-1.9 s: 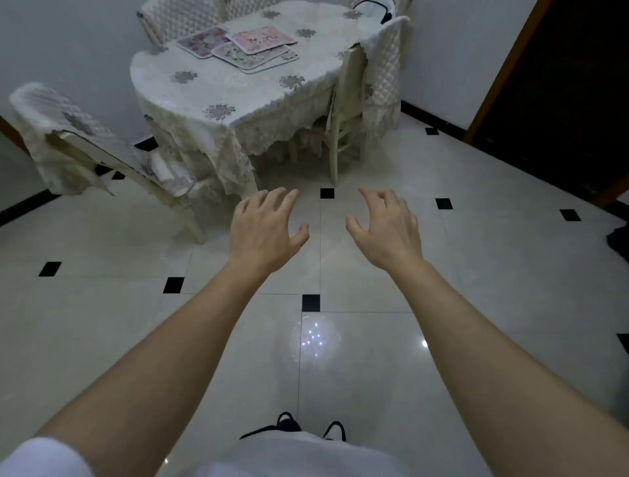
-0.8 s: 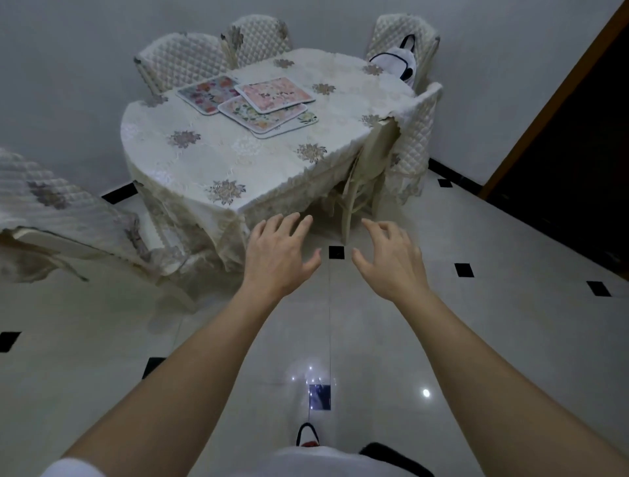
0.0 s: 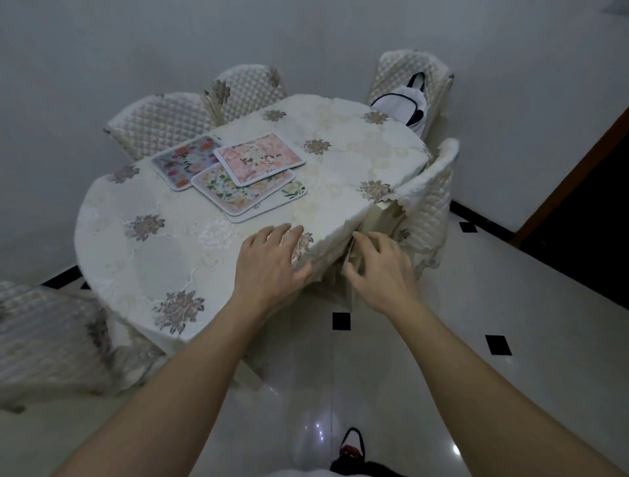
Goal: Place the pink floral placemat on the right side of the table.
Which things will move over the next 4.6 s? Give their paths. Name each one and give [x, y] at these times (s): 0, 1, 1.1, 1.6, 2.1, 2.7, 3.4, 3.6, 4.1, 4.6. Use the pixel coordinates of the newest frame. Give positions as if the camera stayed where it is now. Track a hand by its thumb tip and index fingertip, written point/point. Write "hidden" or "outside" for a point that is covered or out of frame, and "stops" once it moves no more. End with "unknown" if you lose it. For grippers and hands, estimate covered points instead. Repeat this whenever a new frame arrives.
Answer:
pink floral placemat: [259, 158] [259, 158] [259, 158] [259, 158] [259, 157] [260, 164] [271, 141] [288, 134] [389, 139] [473, 144]
left hand: [309, 259]/[297, 229] [263, 154]/[252, 144] [256, 147]/[245, 140] [235, 148]/[221, 146] [236, 152]/[221, 158] [228, 155]/[226, 160] [231, 132]/[232, 140] [247, 124]/[247, 131] [346, 116]/[342, 126] [433, 114]/[427, 125]
right hand: [349, 264]/[359, 236] [291, 151]/[296, 137] [284, 142]/[289, 128] [277, 139]/[279, 129] [282, 140]/[284, 134] [284, 146]/[288, 150] [297, 113]/[300, 120] [320, 106]/[324, 113] [441, 118]/[441, 126] [535, 127]/[531, 136]

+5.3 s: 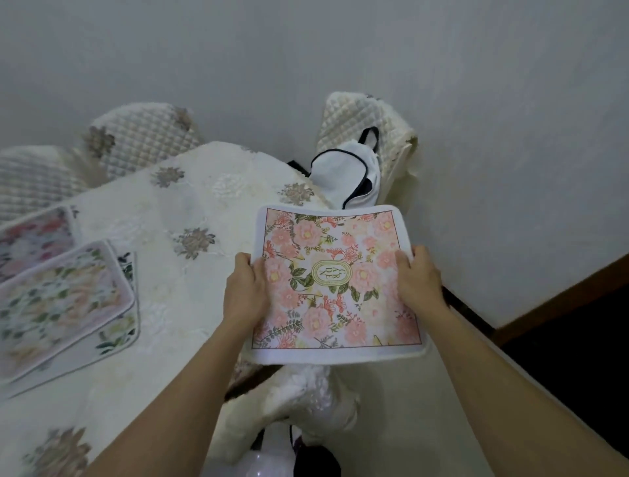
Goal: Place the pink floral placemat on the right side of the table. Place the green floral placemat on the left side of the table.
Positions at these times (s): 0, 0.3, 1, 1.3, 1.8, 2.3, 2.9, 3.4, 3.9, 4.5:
pink floral placemat: [332, 277] [261, 258] [230, 274] [229, 288] [229, 291] [218, 292] stops
left hand: [258, 258]/[257, 272] [184, 258]/[188, 271] [166, 298]/[173, 307] [169, 307]/[175, 318] [187, 302]/[174, 294] [200, 304]/[180, 290] [173, 305]/[147, 295] [37, 460]/outside outside outside
right hand: [401, 250]/[402, 259] [314, 219]/[319, 223] [259, 234]/[269, 235] [255, 249]/[268, 250] [250, 265]/[254, 258] [244, 278]/[241, 254] [210, 277]/[209, 262] [88, 374]/[79, 352] outside outside

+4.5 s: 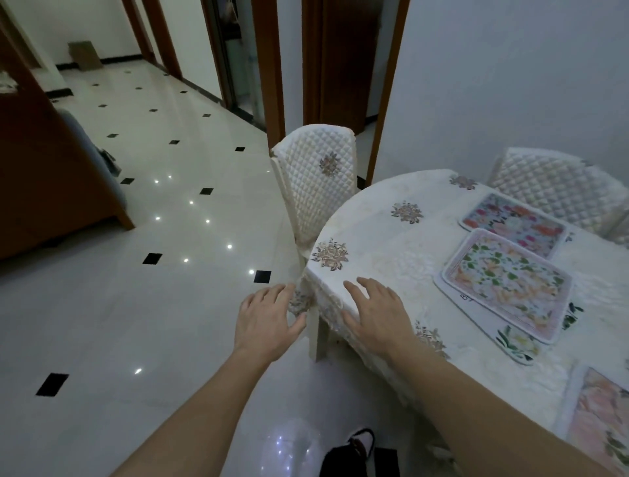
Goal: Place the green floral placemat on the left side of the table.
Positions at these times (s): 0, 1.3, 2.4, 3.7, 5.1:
green floral placemat with lettered border: [507, 282] [507, 282] [510, 271] [391, 212] [223, 129]
left hand: [305, 312]/[292, 284] [484, 243]/[468, 230] [477, 236]/[470, 241] [348, 184]/[346, 195] [185, 116]/[185, 125]
right hand: [344, 308]/[349, 289] [553, 295]/[569, 295] [565, 283]/[559, 290] [446, 202]/[443, 215] [254, 112]/[255, 120]

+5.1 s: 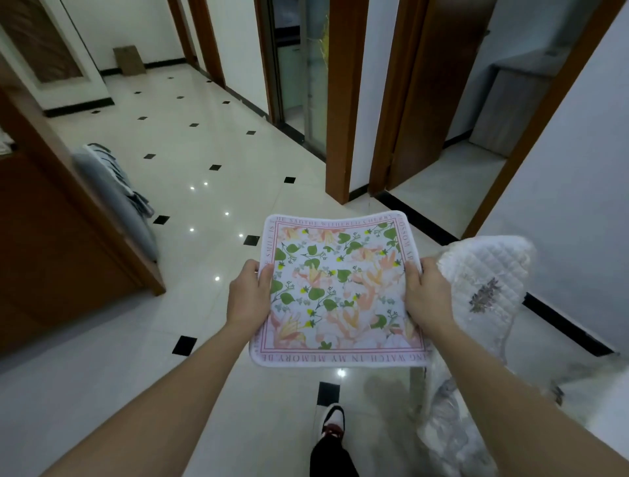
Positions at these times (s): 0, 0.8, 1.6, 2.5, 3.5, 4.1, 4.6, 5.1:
green floral placemat with lettered border: [338, 287] [364, 181] [418, 135] [574, 147] outside outside outside outside
left hand: [268, 264]/[265, 280] [324, 158]/[321, 169] [396, 111]/[393, 118] [563, 115]/[553, 122] outside outside outside outside
right hand: [409, 260]/[406, 272] [412, 170]/[409, 180] [459, 135]/[454, 143] [625, 158]/[613, 166] outside outside outside outside

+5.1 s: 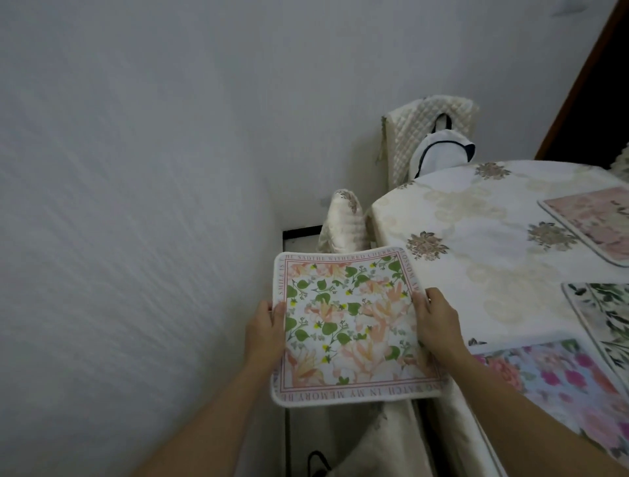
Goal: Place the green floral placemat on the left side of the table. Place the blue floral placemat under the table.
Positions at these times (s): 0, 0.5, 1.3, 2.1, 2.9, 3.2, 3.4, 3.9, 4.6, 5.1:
green floral placemat with lettered border: [352, 323] [333, 256] [357, 183] [445, 205] [449, 244] stops
left hand: [282, 304]/[285, 317] [280, 241]/[282, 254] [321, 163]/[320, 173] [429, 172]/[421, 178] [442, 209]/[432, 212] [440, 208]/[431, 211] [437, 209]/[435, 205] [444, 234]/[461, 223] [454, 218]/[479, 216] [462, 271]/[497, 273]
right hand: [416, 294]/[419, 309] [382, 233]/[384, 245] [403, 175]/[402, 185] [490, 221]/[481, 231] [482, 270]/[472, 278] [479, 270]/[470, 278] [477, 271]/[485, 279] [450, 249]/[478, 249] [461, 233]/[488, 237] [464, 292]/[495, 303]

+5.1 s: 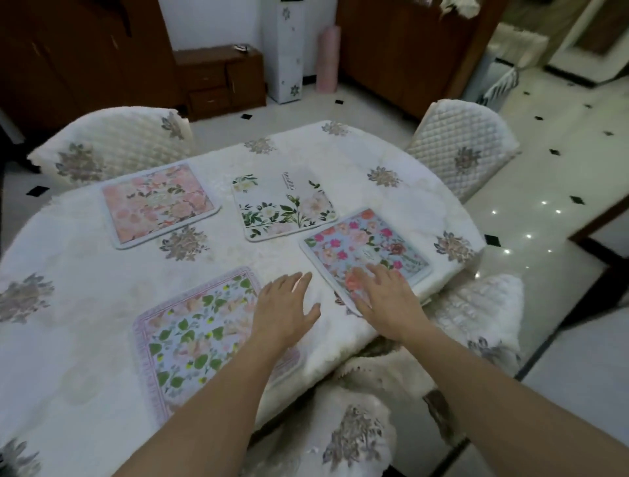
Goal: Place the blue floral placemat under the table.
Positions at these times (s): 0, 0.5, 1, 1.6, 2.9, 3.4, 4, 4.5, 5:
left hand: [317, 303]/[307, 273] [365, 273]/[353, 249] [356, 263]/[336, 251] [334, 268]/[312, 270] [321, 263]/[316, 269] [322, 266]/[312, 265] [357, 257]/[338, 244] [371, 235]/[351, 223] [422, 213]/[402, 198]
right hand: [355, 296]/[356, 271] [419, 258]/[420, 237] [413, 228]/[407, 213] [401, 226]/[397, 216] [388, 226]/[395, 232] [389, 229]/[396, 224] [380, 249]/[374, 227] [393, 224]/[383, 207] [442, 206]/[432, 191]

